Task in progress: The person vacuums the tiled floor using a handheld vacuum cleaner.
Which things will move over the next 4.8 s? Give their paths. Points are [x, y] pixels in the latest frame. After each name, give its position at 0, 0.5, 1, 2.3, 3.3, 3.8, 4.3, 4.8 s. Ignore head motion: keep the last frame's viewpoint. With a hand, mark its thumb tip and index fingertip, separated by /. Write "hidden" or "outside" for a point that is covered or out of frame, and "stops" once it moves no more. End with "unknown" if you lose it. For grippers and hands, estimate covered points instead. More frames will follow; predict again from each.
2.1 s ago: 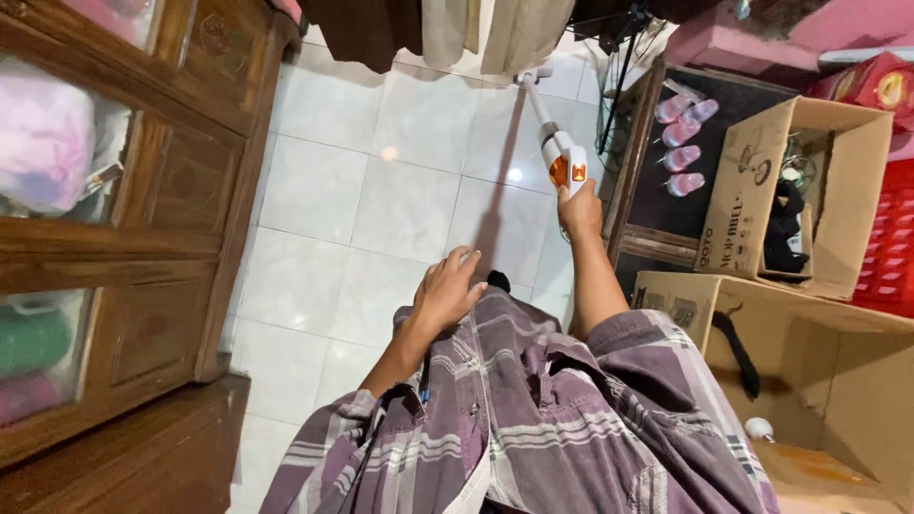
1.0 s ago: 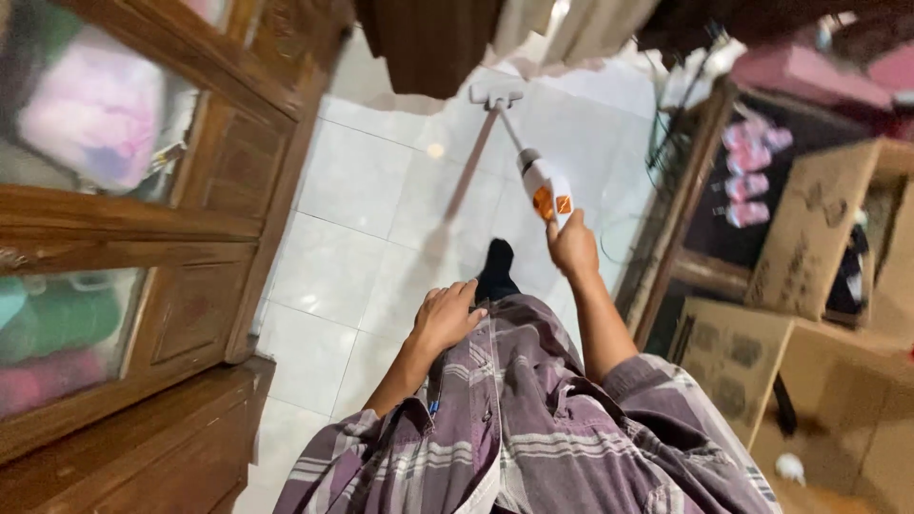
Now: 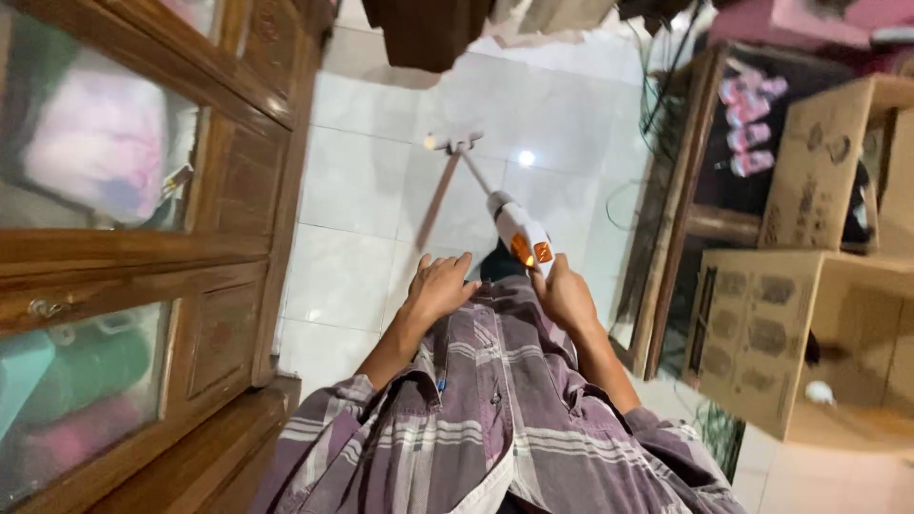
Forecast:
white and orange stick vacuum cleaner: [507, 216] [458, 202] [398, 144] [377, 204] [374, 157] [358, 259] [367, 220] [431, 323]
left hand: [478, 285]/[469, 256] [431, 317]/[417, 287] [421, 335]/[395, 315] [377, 335]/[360, 307] [348, 356]/[328, 333] [338, 376]/[329, 344] [342, 405]/[324, 377] [408, 417]/[397, 393]
right hand: [534, 275]/[556, 272] [485, 252]/[507, 249] [419, 176]/[438, 171] [410, 248]/[433, 245] [390, 194]/[411, 197] [389, 308]/[411, 304] [391, 259]/[408, 248] [468, 378]/[488, 368]

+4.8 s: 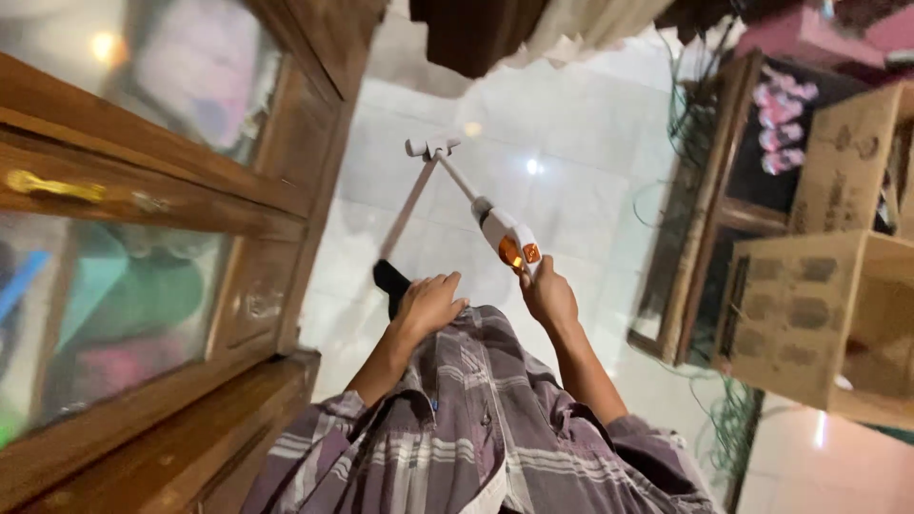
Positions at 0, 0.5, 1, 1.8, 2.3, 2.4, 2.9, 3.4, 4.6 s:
white and orange stick vacuum cleaner: [491, 220] [505, 191] [495, 81] [525, 196] [535, 113] [533, 106] [560, 99] [604, 215] [665, 86]
left hand: [466, 302]/[455, 282] [478, 278]/[468, 258] [423, 203]/[414, 180] [483, 232]/[483, 212] [488, 214]/[487, 192] [486, 201]/[483, 181] [492, 178]/[491, 158] [553, 249]/[551, 230] [588, 119]/[590, 106]
right hand: [524, 274]/[543, 268] [518, 248]/[540, 246] [503, 133]/[521, 133] [530, 257]/[550, 258] [529, 168]/[540, 165] [532, 149]/[539, 151] [548, 150]/[558, 157] [600, 274]/[606, 275] [643, 140]/[650, 153]

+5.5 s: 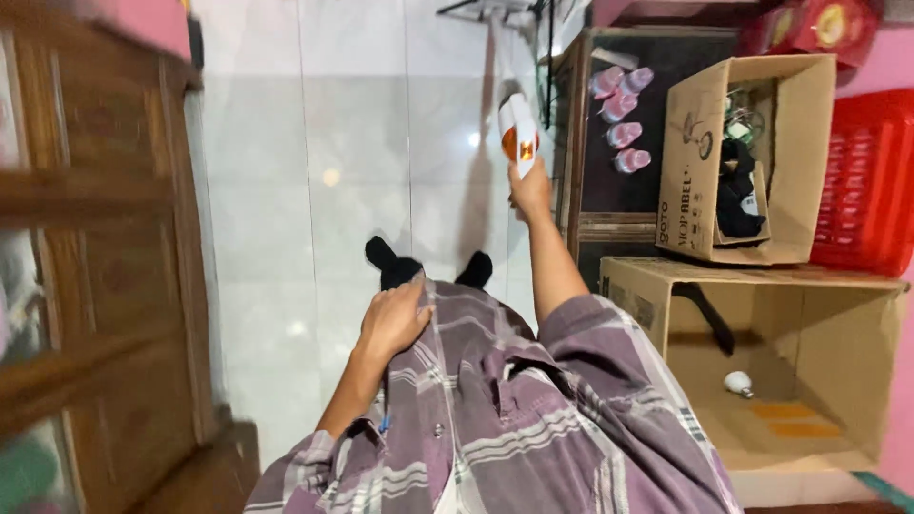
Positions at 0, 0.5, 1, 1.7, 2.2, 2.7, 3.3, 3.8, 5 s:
white and orange stick vacuum cleaner: [514, 111] [526, 212] [527, 379] [546, 454] outside [567, 444] [570, 397] outside [510, 397]
left hand: [432, 309]/[422, 280] [463, 382]/[454, 352] [448, 502]/[444, 469] outside outside outside outside outside outside
right hand: [510, 165]/[525, 166] [523, 262]/[535, 258] [523, 427]/[541, 411] [547, 511]/[560, 501] outside [560, 494]/[570, 490] [561, 444]/[573, 441] outside [517, 444]/[541, 430]

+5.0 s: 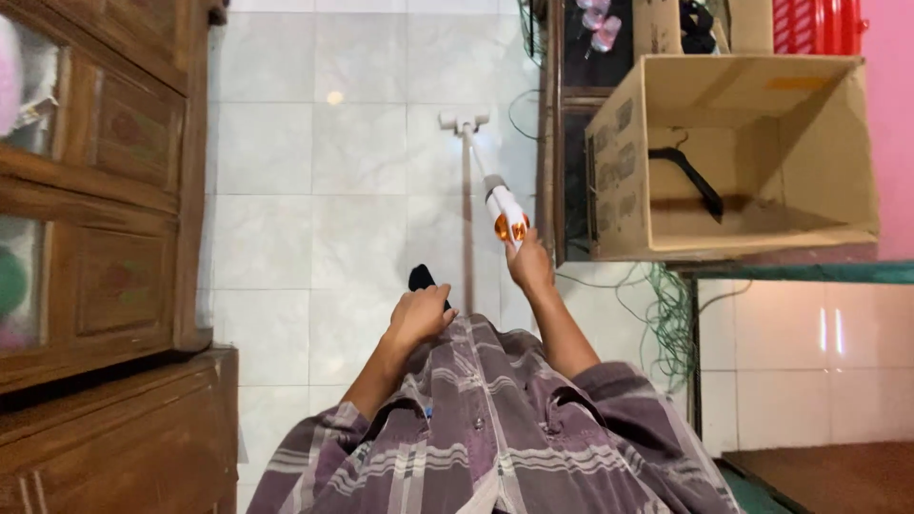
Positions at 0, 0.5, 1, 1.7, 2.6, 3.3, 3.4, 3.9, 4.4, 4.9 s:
white and orange stick vacuum cleaner: [500, 198] [483, 303] [439, 195] [409, 201] [310, 86] [363, 165] [375, 185] [367, 211] [283, 169] [247, 157]
left hand: [457, 312]/[444, 297] [468, 355]/[456, 339] [444, 319]/[432, 304] [394, 255]/[383, 243] [371, 251]/[351, 246] [380, 254]/[365, 239] [384, 261]/[368, 245] [386, 276]/[368, 257] [340, 306]/[320, 297] [328, 313]/[310, 305]
right hand: [507, 245]/[529, 234] [512, 363]/[530, 344] [467, 235]/[484, 224] [446, 250]/[462, 236] [341, 117]/[353, 105] [402, 196]/[416, 181] [413, 220]/[427, 204] [408, 242]/[420, 220] [319, 189]/[331, 172] [283, 179]/[296, 164]

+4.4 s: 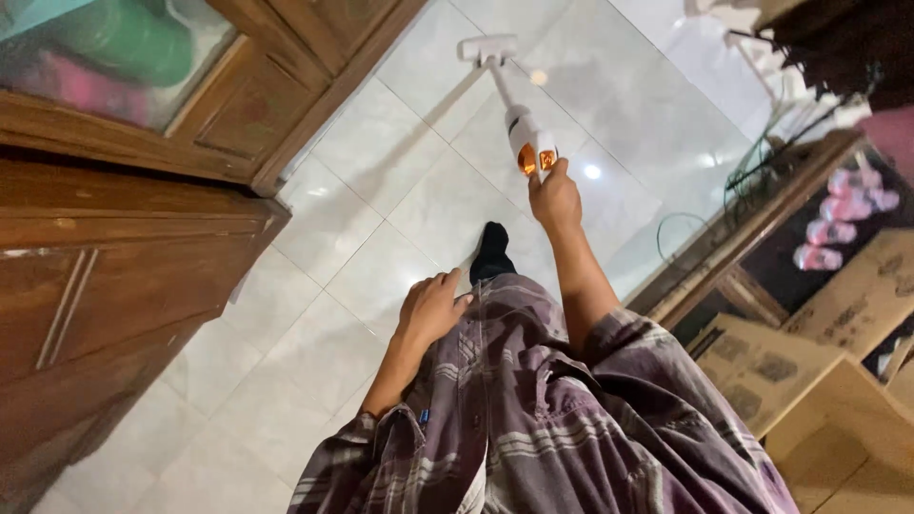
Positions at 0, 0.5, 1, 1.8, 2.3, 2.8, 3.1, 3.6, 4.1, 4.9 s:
white and orange stick vacuum cleaner: [523, 130] [502, 87] [463, 240] [447, 87] [448, 18] [419, 109] [387, 171] [370, 185] [395, 144] [438, 111]
left hand: [468, 296]/[456, 269] [456, 293]/[444, 268] [419, 275]/[423, 250] [366, 256]/[357, 264] [362, 249]/[354, 256] [333, 261]/[323, 264] [321, 270]/[313, 270] [323, 265]/[314, 267] [349, 229]/[340, 231] [378, 199]/[363, 201]
right hand: [533, 175]/[555, 170] [510, 133]/[530, 129] [470, 291]/[492, 286] [462, 137]/[484, 139] [458, 64]/[477, 65] [422, 154]/[443, 152] [393, 227]/[420, 215] [380, 229]/[409, 225] [420, 186]/[450, 177] [444, 160]/[466, 159]

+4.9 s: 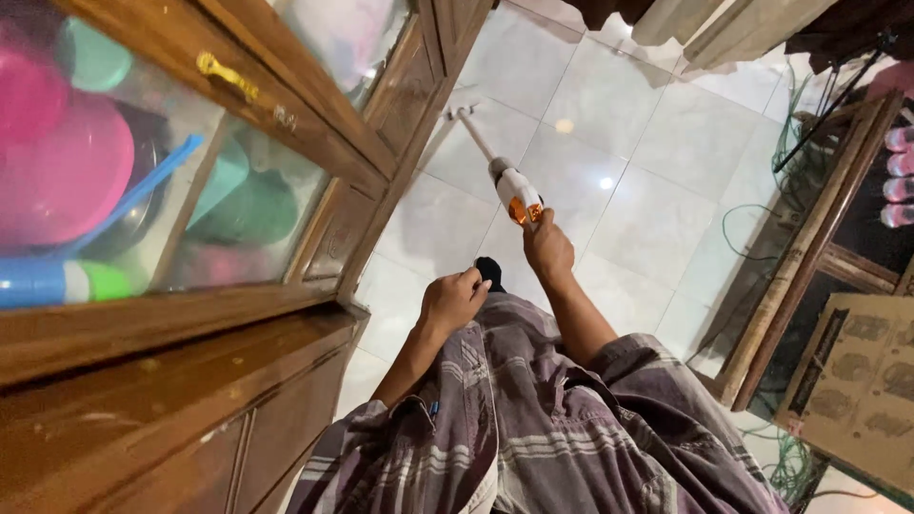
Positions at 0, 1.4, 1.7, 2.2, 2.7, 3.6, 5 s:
white and orange stick vacuum cleaner: [508, 181] [555, 153] [563, 121] [594, 212] [615, 261] [625, 111] [658, 177]
left hand: [488, 282]/[473, 287] [549, 295]/[533, 299] [564, 275]/[547, 279] [566, 308]/[550, 307] [573, 326]/[557, 322] [621, 242]/[602, 243] [654, 287]/[631, 277]
right hand: [525, 224]/[545, 218] [568, 206]/[593, 184] [568, 179]/[593, 156] [600, 265]/[622, 249] [629, 308]/[654, 280] [629, 164]/[657, 144] [642, 223]/[661, 214]

